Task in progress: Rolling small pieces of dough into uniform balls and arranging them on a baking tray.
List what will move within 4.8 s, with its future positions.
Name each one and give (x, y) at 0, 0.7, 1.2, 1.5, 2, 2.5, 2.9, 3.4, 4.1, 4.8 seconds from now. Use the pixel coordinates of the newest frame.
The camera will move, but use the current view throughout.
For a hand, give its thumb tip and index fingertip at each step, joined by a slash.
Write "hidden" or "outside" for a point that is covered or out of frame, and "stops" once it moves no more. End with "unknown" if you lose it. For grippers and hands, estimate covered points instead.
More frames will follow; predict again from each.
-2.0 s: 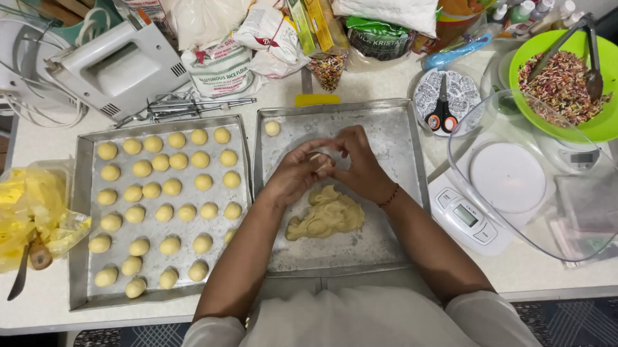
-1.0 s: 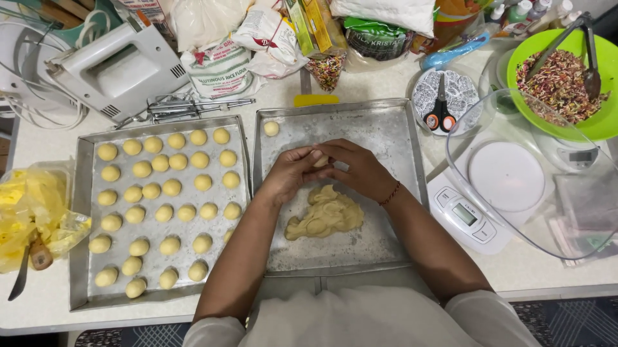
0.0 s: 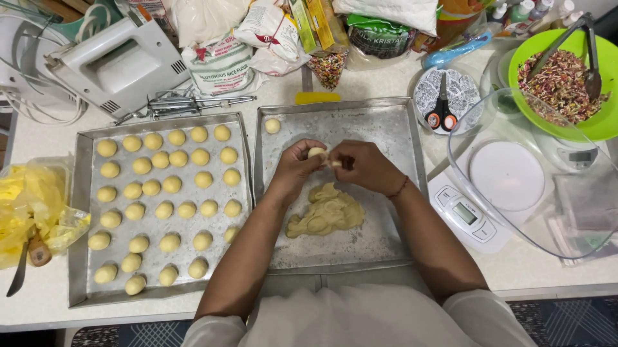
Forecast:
left hand: (326, 156)/(325, 146) (318, 152)/(317, 136) (326, 159)/(328, 142) (325, 155)/(335, 149) (323, 157)/(328, 139) (312, 141)/(324, 140) (324, 155)/(329, 141) (317, 143)/(327, 141) (323, 148)/(334, 145) (324, 154)/(326, 136)
right hand: (333, 167)/(330, 164) (332, 186)/(330, 173) (323, 164)/(321, 156) (333, 147)/(325, 147) (325, 158)/(317, 139) (325, 155)/(322, 135) (320, 163)/(320, 138) (323, 156)/(328, 129) (330, 148)/(324, 145) (320, 162)/(315, 151)

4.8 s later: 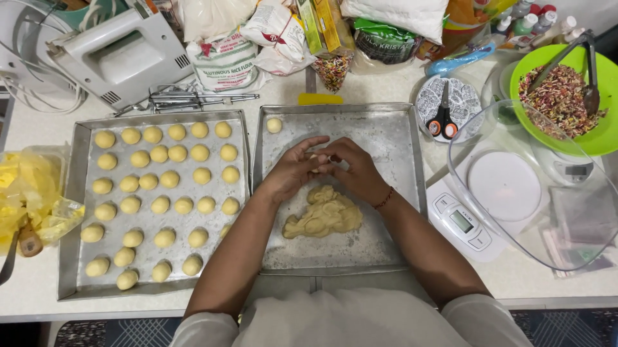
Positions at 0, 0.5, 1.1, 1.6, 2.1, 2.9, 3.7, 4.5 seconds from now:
small yellow dough ball: (320, 161) (324, 159) (322, 154) (330, 154) (328, 154) (324, 154) (303, 164) (299, 167)
left hand: (326, 156)/(329, 139) (320, 146)/(336, 151) (315, 144)/(333, 146) (324, 149)/(330, 138) (325, 147)/(334, 144) (320, 143)/(331, 142) (272, 127)/(320, 126) (259, 133)/(314, 121)
right hand: (322, 165)/(317, 153) (330, 151)/(327, 150) (343, 139)/(331, 135) (335, 146)/(334, 145) (335, 150)/(331, 143) (338, 145)/(328, 139) (311, 170)/(302, 152) (297, 192)/(292, 153)

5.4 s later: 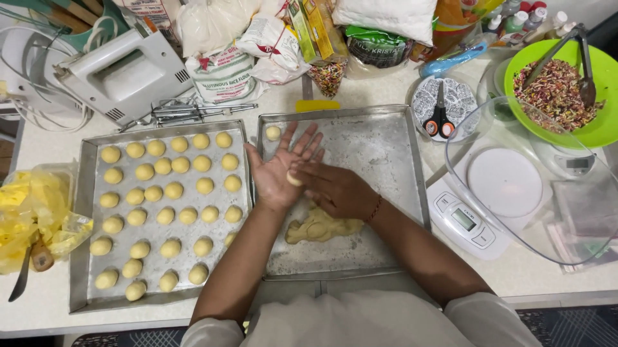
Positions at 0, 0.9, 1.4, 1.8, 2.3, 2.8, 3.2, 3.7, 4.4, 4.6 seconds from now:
small yellow dough ball: (295, 177) (304, 178) (309, 178) (305, 173) (309, 168) (302, 170) (326, 143) (297, 133) stops
left hand: (243, 145)/(294, 122) (268, 140)/(329, 133) (278, 135)/(337, 140) (264, 136)/(312, 129) (270, 135)/(321, 132) (262, 136)/(303, 129) (313, 159)/(317, 161) (317, 165)/(318, 169) (323, 166)/(325, 165) (338, 227)/(339, 177)
right hand: (304, 194)/(291, 175) (294, 194)/(285, 169) (302, 182)/(296, 151) (304, 183)/(299, 150) (313, 174)/(307, 156) (305, 175)/(303, 161) (325, 142)/(330, 133) (299, 138)/(294, 124) (331, 215)/(321, 196) (334, 201)/(321, 194)

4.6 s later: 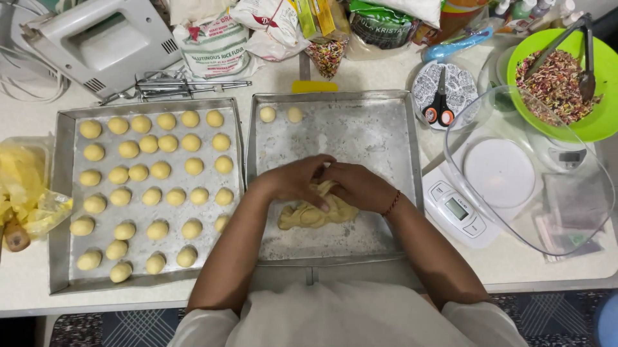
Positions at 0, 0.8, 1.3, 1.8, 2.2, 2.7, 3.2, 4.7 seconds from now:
small yellow dough piece: (326, 187) (329, 193) (431, 174) (486, 165) (478, 173) (475, 147) (316, 138) (316, 146)
left hand: (334, 213)/(335, 162) (326, 205)/(325, 183) (322, 201)/(323, 188) (317, 200)/(335, 171) (318, 180)/(331, 169) (321, 166)/(330, 150) (308, 124)/(325, 127) (312, 132)/(327, 140)
right hand: (329, 186)/(316, 179) (330, 195)/(319, 188) (444, 182)/(443, 153) (493, 165)/(492, 165) (512, 164)/(509, 166) (481, 147)/(487, 147) (314, 154)/(321, 123) (316, 150)/(319, 149)

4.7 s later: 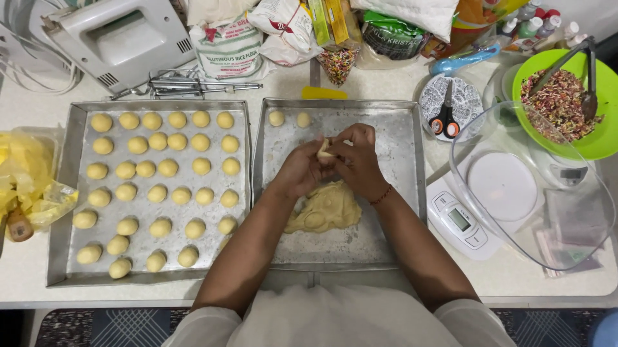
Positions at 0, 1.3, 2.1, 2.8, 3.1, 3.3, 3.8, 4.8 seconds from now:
small yellow dough piece: (325, 150) (328, 155) (335, 147) (329, 148) (327, 147) (328, 148) (318, 137) (334, 149)
left hand: (322, 137)/(336, 145) (330, 139)/(339, 155) (332, 134)/(342, 145) (334, 144)/(337, 145) (338, 147)/(336, 145) (339, 148)/(336, 146) (326, 134)/(326, 132) (338, 141)/(344, 142)
right hand: (325, 154)/(328, 154) (326, 157)/(332, 158) (342, 146)/(337, 135) (331, 156)/(331, 139) (334, 151)/(334, 141) (340, 152)/(334, 143) (340, 189)/(334, 170) (340, 146)/(340, 147)

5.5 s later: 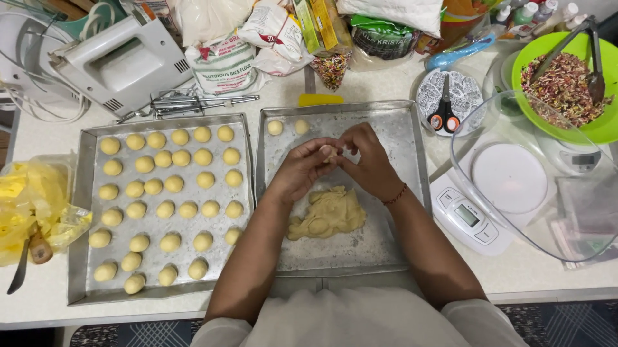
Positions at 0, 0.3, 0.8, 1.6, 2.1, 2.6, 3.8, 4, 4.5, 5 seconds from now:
small yellow dough piece: (329, 154) (334, 157) (330, 154) (319, 140) (328, 147) (329, 144) (328, 155) (328, 157) (335, 151) (324, 153)
left hand: (330, 146)/(337, 139) (334, 150)/(336, 139) (334, 151)/(337, 146) (323, 140)/(320, 134) (332, 146)/(332, 140) (321, 137)/(332, 137) (323, 140)/(337, 144) (327, 147)/(336, 138) (332, 145)/(342, 146) (330, 150)/(332, 136)
right hand: (335, 153)/(339, 142) (339, 153)/(334, 147) (338, 155)/(331, 149) (340, 191)/(327, 181) (330, 161)/(334, 132) (329, 153)/(336, 126) (331, 145)/(329, 150) (328, 154)/(332, 137) (346, 136)/(334, 142) (321, 162)/(332, 142)

